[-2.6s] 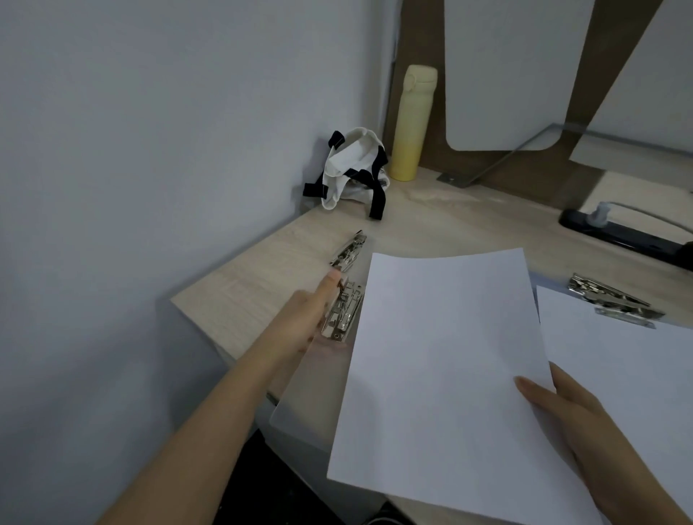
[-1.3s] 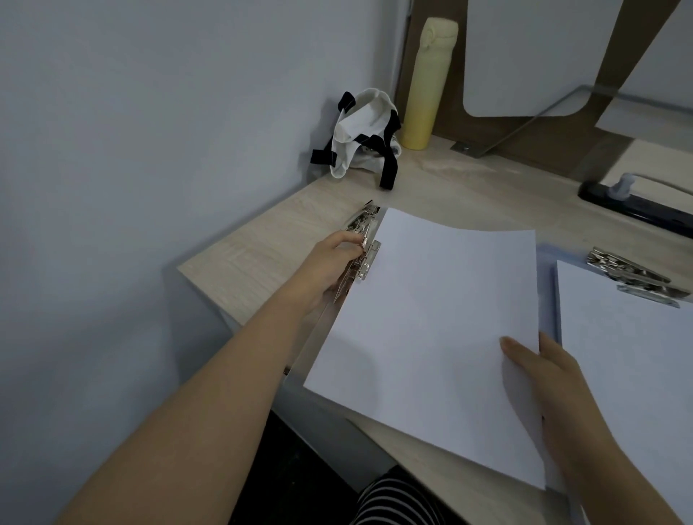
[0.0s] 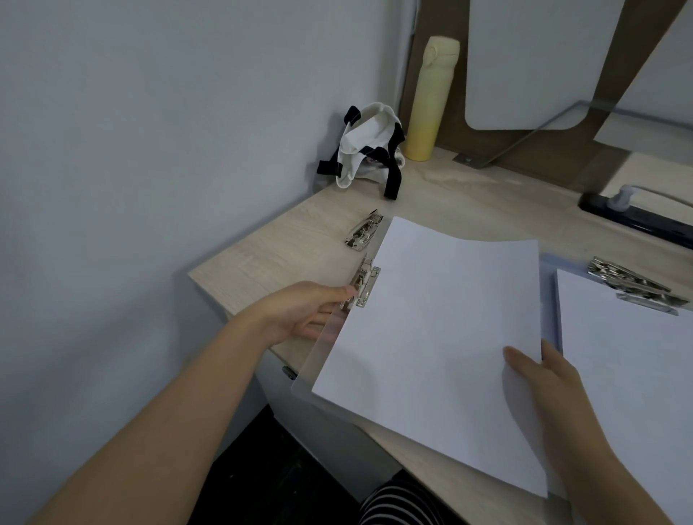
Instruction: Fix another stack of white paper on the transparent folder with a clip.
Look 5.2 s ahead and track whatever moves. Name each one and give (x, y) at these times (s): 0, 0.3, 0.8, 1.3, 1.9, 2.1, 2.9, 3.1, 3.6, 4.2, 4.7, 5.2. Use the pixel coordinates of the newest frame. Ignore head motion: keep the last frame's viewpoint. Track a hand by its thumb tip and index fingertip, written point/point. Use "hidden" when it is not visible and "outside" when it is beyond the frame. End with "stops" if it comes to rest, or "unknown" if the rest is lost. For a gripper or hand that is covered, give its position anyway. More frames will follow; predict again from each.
transparent clip folder: (520, 357) (520, 357) (517, 359) (516, 350) (635, 374) (608, 394) (512, 308) (394, 298) (205, 306) (199, 311) (306, 296) (392, 281)
transparent clip folder: (363, 231) (363, 231) (363, 231) (363, 231) (363, 231) (363, 231) (363, 231) (363, 231) (514, 340) (522, 326) (603, 350) (561, 329)
stack of white paper: (444, 346) (444, 347) (440, 343) (496, 326) outside outside (628, 359) (439, 335) (158, 346) (139, 357) (295, 322) (405, 286)
left hand: (359, 289)/(364, 304) (358, 299)/(355, 307) (350, 294)/(361, 307) (442, 226)/(479, 239) (674, 419)/(615, 367) (672, 455)/(612, 415) (504, 322)/(531, 298) (439, 386)/(388, 315) (96, 392)/(84, 349) (35, 433)/(20, 386) (243, 357)/(240, 319) (389, 310)/(394, 286)
right hand: (505, 351)/(495, 336) (505, 350)/(498, 336) (505, 348)/(535, 314) (527, 351)/(512, 329) outside outside outside (536, 384)/(522, 350) (389, 347)/(416, 289) (451, 332)/(438, 273) (528, 348)/(562, 281) (493, 398)/(501, 296)

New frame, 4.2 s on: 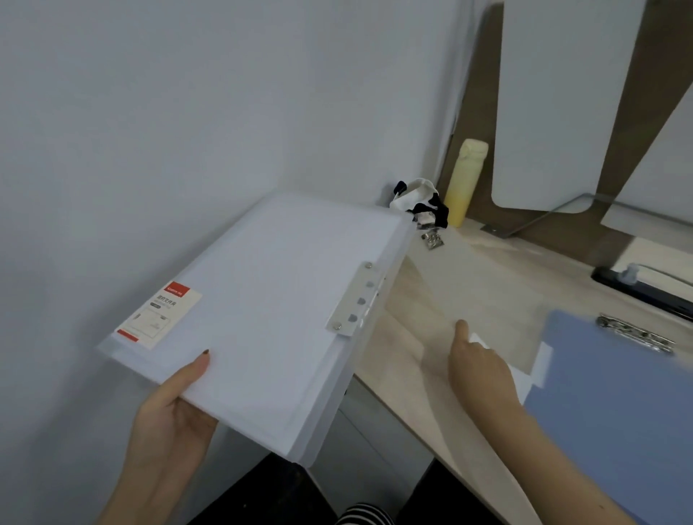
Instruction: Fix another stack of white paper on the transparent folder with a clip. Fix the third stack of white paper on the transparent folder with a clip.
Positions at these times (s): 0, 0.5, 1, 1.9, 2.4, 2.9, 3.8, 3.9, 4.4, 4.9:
transparent clip folder: (271, 319) (348, 323) (419, 324) (442, 321) (431, 315) stops
transparent clip folder: (531, 357) (593, 378) (562, 364) (531, 377) (540, 382) (530, 379) (514, 381) stops
stack of white paper: (271, 319) (358, 322) (437, 314) hidden hidden hidden hidden hidden hidden hidden
left hand: (210, 353)/(214, 320) (320, 340)/(321, 314) (423, 330)/(428, 313) (391, 316)/(373, 304) (457, 368)/(411, 311) (456, 387)/(411, 336) (530, 400)/(552, 384) (592, 424)/(624, 421) outside outside
right hand: (472, 350)/(463, 305) (529, 361)/(555, 314) (503, 405)/(511, 325) (452, 373)/(453, 331) (585, 462)/(572, 393) (573, 459)/(579, 460) (666, 467)/(639, 467) outside outside outside

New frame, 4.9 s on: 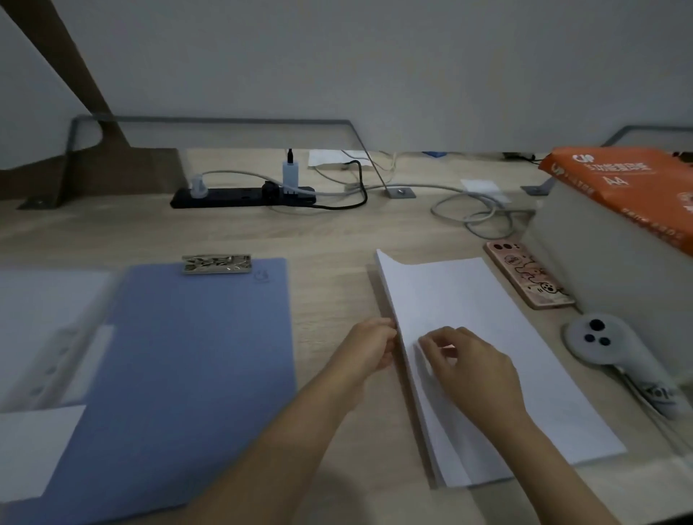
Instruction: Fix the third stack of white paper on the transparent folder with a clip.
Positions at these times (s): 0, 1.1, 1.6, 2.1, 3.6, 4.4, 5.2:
stack of white paper: (487, 357) (488, 357) (497, 357) (473, 353) (168, 380) (167, 375) (167, 371)
left hand: (393, 335)/(415, 330) (433, 343)/(424, 305) (435, 323)/(428, 329) (402, 321)/(401, 305) (109, 364)/(123, 346) (133, 376)/(130, 345) (122, 364)/(142, 350)
right hand: (422, 334)/(423, 336) (435, 336)/(422, 338) (445, 333)/(430, 356) (481, 310)/(487, 284) (187, 273)/(194, 253) (189, 272)/(194, 260) (277, 263)/(284, 248)

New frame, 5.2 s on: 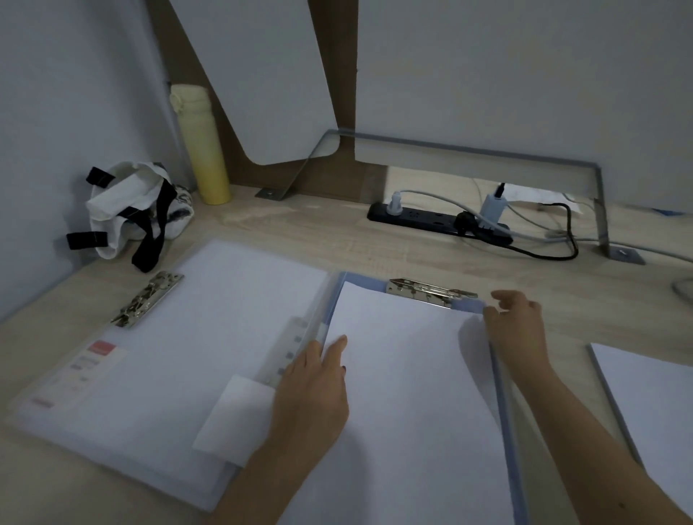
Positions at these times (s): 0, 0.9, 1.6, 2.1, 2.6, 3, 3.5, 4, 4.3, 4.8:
stack of white paper: (406, 406) (406, 425) (406, 414) (403, 408) stops
left hand: (345, 371)/(351, 359) (331, 356)/(340, 320) (329, 347)/(334, 314) (325, 344)/(332, 313) (323, 379)/(330, 345) (351, 346)/(375, 312) (402, 375)/(373, 311) (399, 374)/(374, 311) (396, 367)/(369, 335) (396, 369)/(367, 335)
right hand: (489, 309)/(493, 293) (486, 391)/(504, 405) (494, 381)/(485, 394) (489, 380)/(489, 369) (479, 378)/(487, 351) (480, 374)/(476, 351) (469, 303)/(472, 296) (427, 272)/(412, 254) (397, 283)/(395, 266) (392, 291)/(393, 269)

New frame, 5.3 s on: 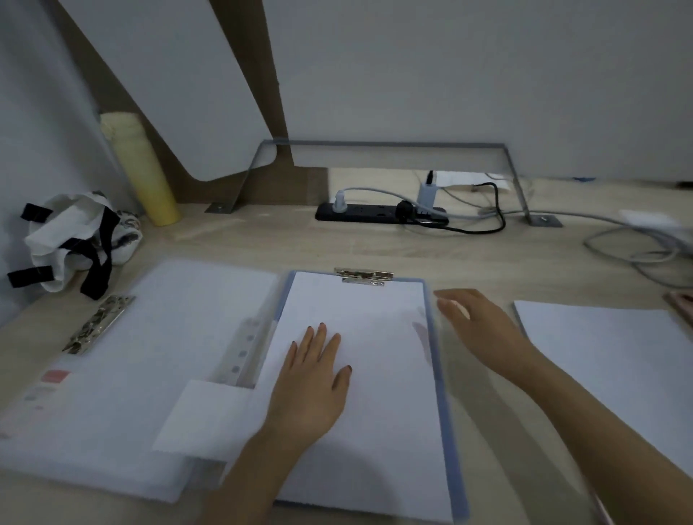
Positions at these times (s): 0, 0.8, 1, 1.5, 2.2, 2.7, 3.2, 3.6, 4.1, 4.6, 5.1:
transparent clip folder: (260, 379) (260, 379) (260, 379) (260, 379) (260, 379) (260, 379) (159, 364) (115, 424) (130, 476) (110, 499) (126, 495)
stack of white paper: (623, 373) (686, 449) (673, 454) (671, 441) (349, 372) (267, 380) (256, 375) (239, 396) (231, 426) (234, 434) (216, 435)
left hand: (349, 354)/(338, 320) (638, 408)/(565, 370) (615, 406)/(541, 368) (557, 380)/(525, 373) (254, 341)/(276, 336) (104, 351)/(59, 331) (67, 335)/(59, 343) (37, 390)/(53, 395) (55, 470)/(84, 465) (24, 381)/(57, 426) (84, 363)/(80, 369)
right hand: (440, 297)/(430, 289) outside outside outside (413, 348)/(399, 323) (326, 343)/(318, 329) (320, 339)/(310, 329) (299, 350)/(293, 339) (285, 374)/(280, 364) (291, 378)/(281, 367) (279, 382)/(268, 373)

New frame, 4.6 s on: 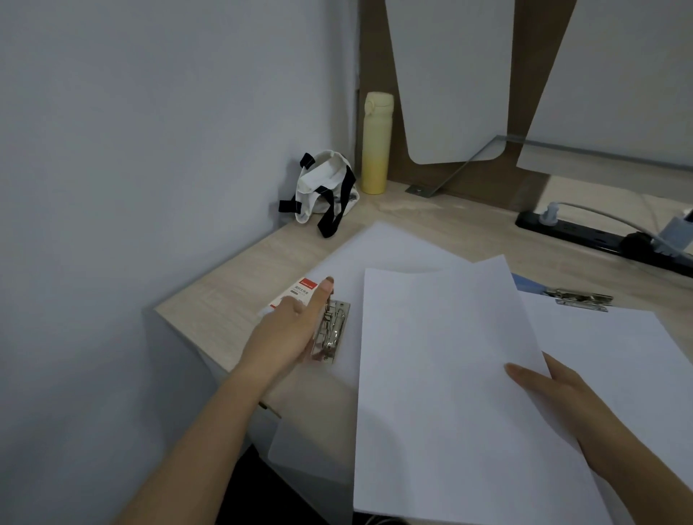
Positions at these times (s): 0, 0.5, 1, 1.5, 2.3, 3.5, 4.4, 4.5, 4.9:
transparent clip folder: (346, 390) (343, 399) (493, 387) (490, 379) (490, 379) (492, 382) (533, 343) (577, 352) (600, 398)
stack of white paper: (455, 390) (447, 384) (421, 377) (421, 368) (416, 373) (415, 373) (604, 359) (675, 367) outside
left hand: (325, 278)/(320, 319) (337, 282)/(331, 285) (332, 293)/(333, 292) (331, 295)/(336, 289) (327, 296)/(335, 306) (323, 345)/(326, 355) (581, 315)/(571, 265) (622, 348)/(608, 297) (574, 400)/(548, 389)
right hand: (508, 367)/(496, 353) (499, 365)/(488, 352) (468, 360)/(462, 345) (464, 356)/(460, 340) (463, 357)/(461, 341) (464, 358)/(463, 342) (628, 296)/(580, 335) outside/(692, 313) outside

